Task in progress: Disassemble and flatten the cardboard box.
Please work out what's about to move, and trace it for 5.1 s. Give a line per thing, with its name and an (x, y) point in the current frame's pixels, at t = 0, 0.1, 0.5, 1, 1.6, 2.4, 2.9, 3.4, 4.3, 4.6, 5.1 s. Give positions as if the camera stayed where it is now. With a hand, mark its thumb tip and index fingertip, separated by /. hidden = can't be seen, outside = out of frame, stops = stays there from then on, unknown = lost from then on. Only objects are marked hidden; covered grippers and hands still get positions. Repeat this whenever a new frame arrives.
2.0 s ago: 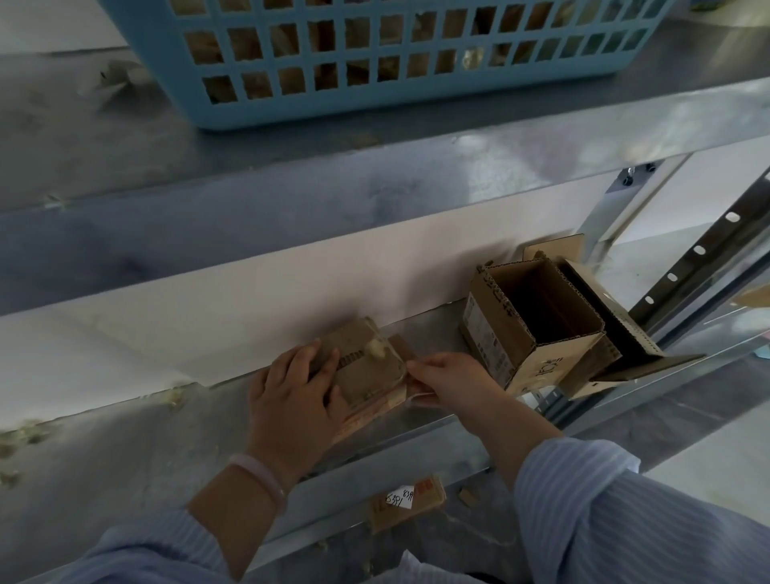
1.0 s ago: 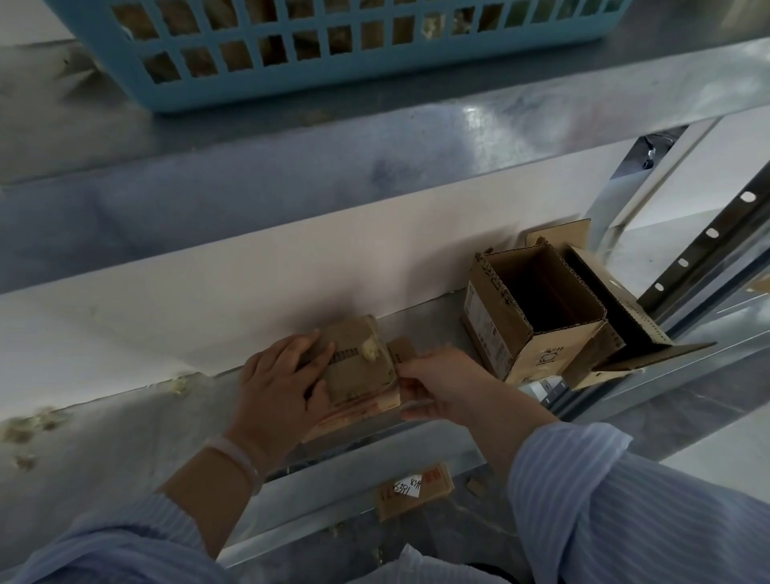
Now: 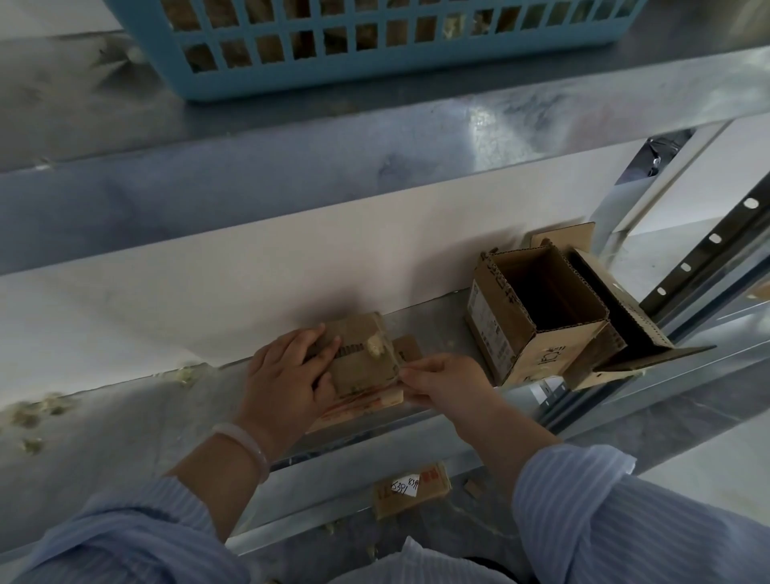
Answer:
small cardboard box with red print: (353, 371) (353, 372) (353, 371) (356, 370) (356, 369) (359, 375) (357, 377) (361, 376) (357, 375) (358, 375) (336, 377)
crumpled piece of packing tape: (375, 346) (375, 346) (375, 346) (375, 346) (383, 326) (393, 314) (376, 319) (398, 324) (413, 322) (423, 313) (397, 313)
left hand: (325, 375)/(332, 348) (326, 375)/(332, 347) (326, 376)/(332, 349) (325, 376)/(332, 348) (324, 376)/(334, 347) (322, 384)/(341, 354) (323, 385)/(341, 354) (340, 381)/(340, 353) (341, 381)/(341, 351) (342, 382)/(342, 352) (300, 368)/(282, 349)
right hand: (397, 373)/(402, 374) (398, 371)/(402, 375) (403, 373)/(402, 381) (407, 349)/(417, 306) (393, 332)/(397, 330) (402, 314)/(392, 303) (374, 323)/(377, 312) (397, 323)/(397, 319) (413, 331)/(409, 324) (413, 318)/(426, 306) (380, 364)/(376, 335)

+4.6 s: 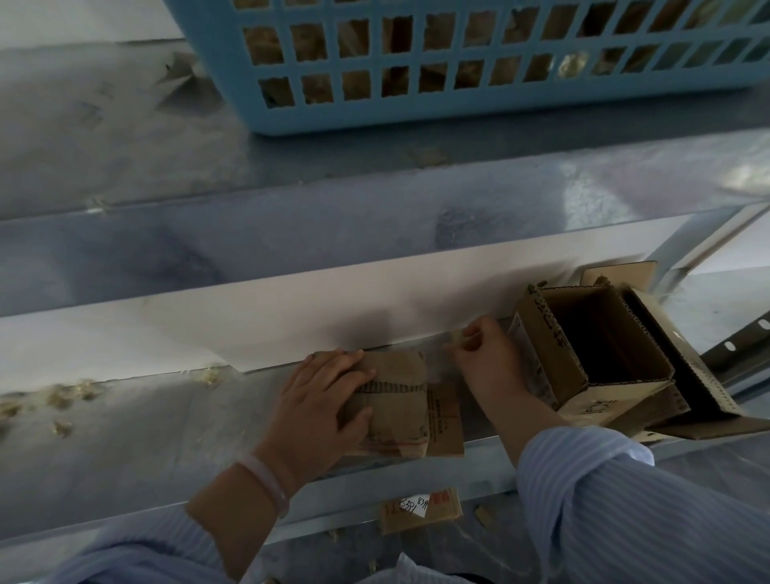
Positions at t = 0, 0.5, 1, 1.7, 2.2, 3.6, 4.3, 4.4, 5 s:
small cardboard box with red print: (385, 402) (363, 403) (362, 405) (360, 394) (366, 400) (340, 445) (338, 440) stops
crumpled piece of packing tape: (458, 341) (431, 339) (431, 339) (431, 339) hidden hidden (438, 360) (443, 358) (452, 363)
left hand: (369, 408)/(370, 375) (326, 388)/(310, 366) (294, 403)/(318, 408) (361, 412)/(313, 336) (302, 468)/(325, 401) (340, 464)/(313, 416) (341, 456)/(315, 398) (341, 450)/(317, 389) (343, 446)/(324, 393)
right hand: (446, 344)/(461, 333) (411, 395)/(409, 364) (423, 383)/(407, 407) (369, 413)/(398, 335) (453, 361)/(431, 339) (381, 420)/(410, 360) (436, 359)/(441, 356) (443, 354)/(447, 360) (342, 434)/(357, 398)

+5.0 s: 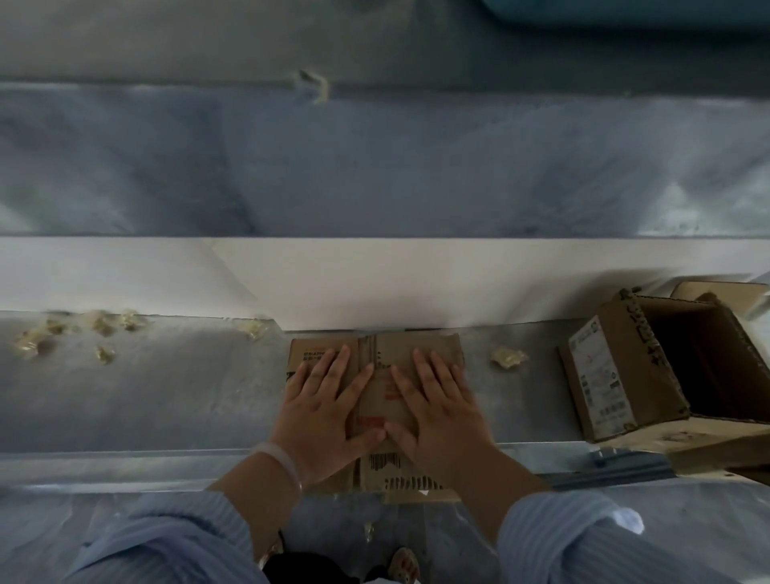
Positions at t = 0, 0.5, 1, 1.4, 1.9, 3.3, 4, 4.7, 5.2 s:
small cardboard box with red print: (378, 412) (377, 417) (356, 444) (3, 542) outside outside outside hidden hidden
left hand: (385, 424)/(368, 366) (351, 422)/(330, 375) (288, 435)/(274, 434) outside outside outside outside outside outside/(408, 492)
right hand: (386, 412)/(400, 376) (418, 418)/(457, 360) (438, 430)/(449, 427) (213, 451)/(227, 461) outside outside outside unknown

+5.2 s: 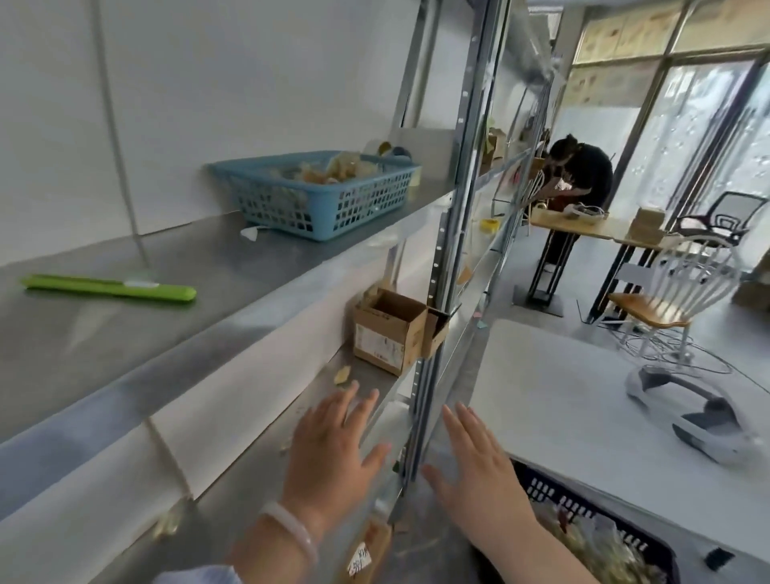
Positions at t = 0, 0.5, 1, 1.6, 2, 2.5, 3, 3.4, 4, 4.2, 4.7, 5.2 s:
open cardboard box with white shipping label: (390, 330) (390, 330) (388, 332) (369, 336) (350, 358) (334, 386) (328, 388) (327, 389) (329, 388) (329, 387) (327, 390) (330, 394)
left hand: (388, 442)/(373, 395) (407, 347)/(389, 324) (404, 314)/(375, 303) (384, 327)/(363, 316) (361, 363)/(301, 368) (334, 401)/(331, 398) (314, 400)/(312, 402) (313, 404)/(316, 410) (316, 385)/(306, 370) (312, 384)/(310, 384) (303, 378)/(311, 371) (304, 393)/(309, 394)
right hand: (421, 455)/(447, 394) (423, 339)/(432, 309) (416, 301)/(406, 306) (408, 320)/(401, 303) (391, 327)/(377, 301) (369, 372)/(339, 355) (354, 383)/(324, 356) (354, 386)/(323, 358) (344, 380)/(322, 356) (344, 383)/(318, 356) (344, 384)/(317, 357) (352, 389)/(321, 365)

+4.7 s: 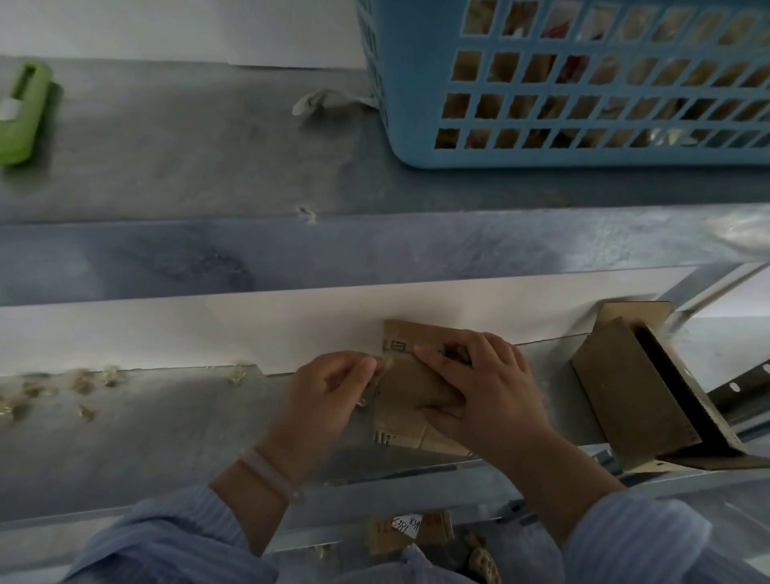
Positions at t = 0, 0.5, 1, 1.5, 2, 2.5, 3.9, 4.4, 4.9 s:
open cardboard box with white shipping label: (428, 387) (428, 397) (431, 401) (427, 402) (418, 402) (418, 405) (418, 404) (419, 402) (421, 409)
left hand: (372, 362)/(383, 362) (373, 376)/(370, 383) (369, 406)/(379, 392) (360, 373)/(360, 382) (339, 380)/(359, 367) (354, 381)/(361, 378) (368, 346)/(361, 353) (355, 336)/(365, 348) (364, 361)/(376, 348)
right hand: (423, 410)/(421, 347) (428, 425)/(417, 361) (430, 429)/(423, 361) (429, 431)/(419, 365) (420, 431)/(409, 364) (423, 435)/(411, 368) (411, 415)/(409, 360) (417, 379)/(405, 340) (423, 391)/(412, 356)

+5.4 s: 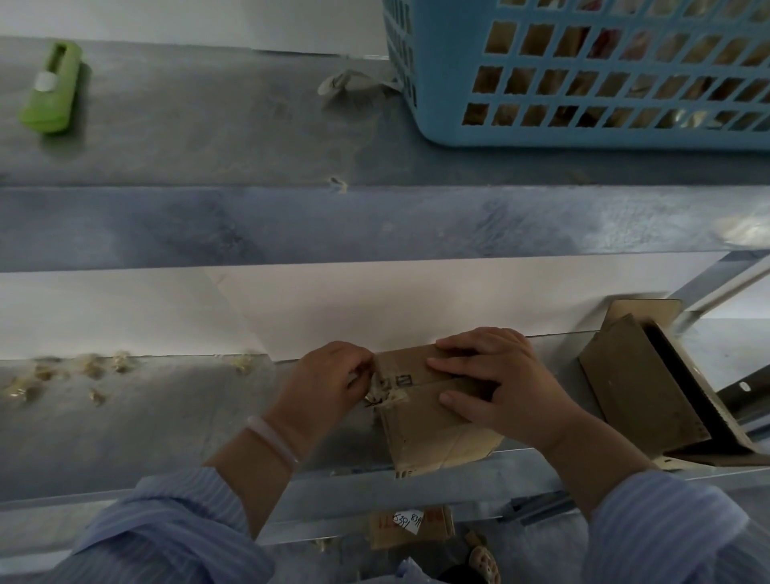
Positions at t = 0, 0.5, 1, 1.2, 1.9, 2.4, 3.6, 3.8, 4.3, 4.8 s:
open cardboard box with white shipping label: (434, 407) (437, 409) (419, 419) (416, 417) (420, 417) (419, 416) (414, 421) stops
left hand: (370, 368)/(374, 370) (375, 369)/(375, 373) (363, 370)/(363, 375) (357, 371)/(357, 375) (364, 368)/(362, 370) (369, 362)/(379, 359) (364, 403)/(364, 394) (368, 411)/(356, 404) (388, 379)/(386, 379) (406, 399)/(394, 385)
right hand: (439, 392)/(427, 357) (444, 390)/(430, 358) (433, 416)/(423, 379) (423, 452)/(414, 376) (418, 447)/(412, 379) (417, 444)/(411, 377) (411, 448)/(403, 381) (412, 447)/(402, 379) (411, 449)/(398, 384) (408, 394)/(405, 388)

